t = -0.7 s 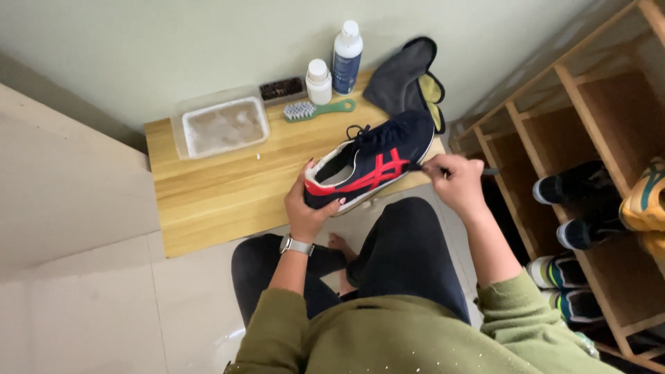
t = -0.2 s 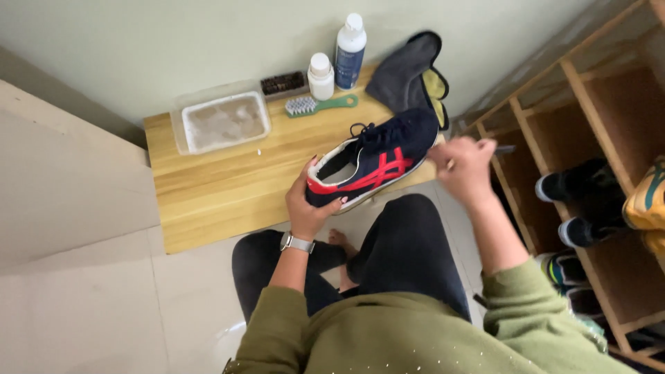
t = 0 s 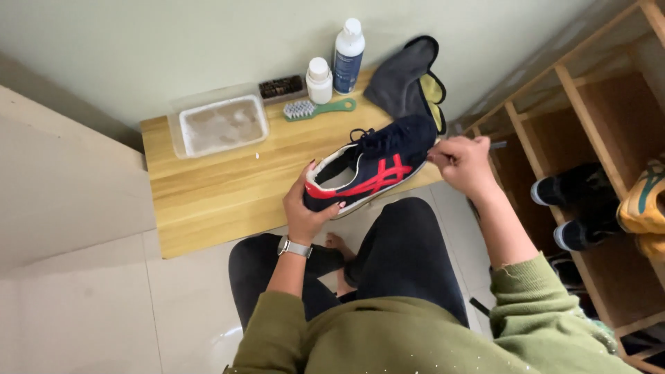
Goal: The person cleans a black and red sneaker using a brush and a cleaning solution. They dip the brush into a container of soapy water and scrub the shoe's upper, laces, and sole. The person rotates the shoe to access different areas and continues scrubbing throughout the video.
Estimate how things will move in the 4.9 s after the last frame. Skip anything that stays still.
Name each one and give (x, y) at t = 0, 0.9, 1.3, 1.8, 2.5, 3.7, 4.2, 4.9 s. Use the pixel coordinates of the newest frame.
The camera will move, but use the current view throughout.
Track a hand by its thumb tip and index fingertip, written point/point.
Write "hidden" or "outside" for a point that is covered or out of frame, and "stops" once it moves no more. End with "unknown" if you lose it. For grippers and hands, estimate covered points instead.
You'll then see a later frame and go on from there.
thin black brush: (464, 151) (482, 124) (462, 138) (461, 140) (477, 144) stops
left hand: (344, 205)/(314, 160) (344, 206)/(316, 161) (345, 205)/(315, 161) (345, 206)/(314, 161) (349, 212)/(318, 165) (350, 214)/(324, 172) (349, 214)/(323, 170) (351, 211)/(328, 174)
right hand: (431, 156)/(430, 160) (453, 123)/(452, 127) (432, 144)/(434, 146) (435, 140)/(436, 145) (443, 133)/(444, 140) (445, 139)/(446, 142) (451, 146)/(450, 148) (452, 138)/(452, 140)

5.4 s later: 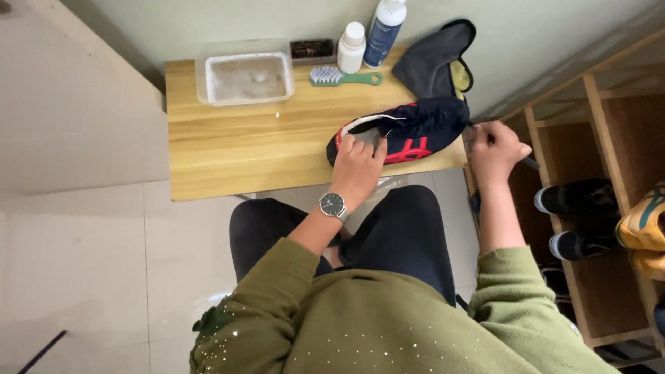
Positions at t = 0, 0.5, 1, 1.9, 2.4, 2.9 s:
thin black brush: (501, 144) (481, 151) (449, 160) (447, 161) (450, 162) (445, 166)
left hand: (376, 154)/(384, 142) (376, 159)/(386, 135) (375, 167)/(386, 140) (376, 169)/(389, 141) (377, 170)/(391, 141) (372, 165)/(393, 145)
right hand: (477, 128)/(477, 129) (459, 137)/(460, 141) (433, 148)/(430, 153) (422, 149)/(422, 155) (423, 149)/(421, 155) (428, 167)/(415, 166)

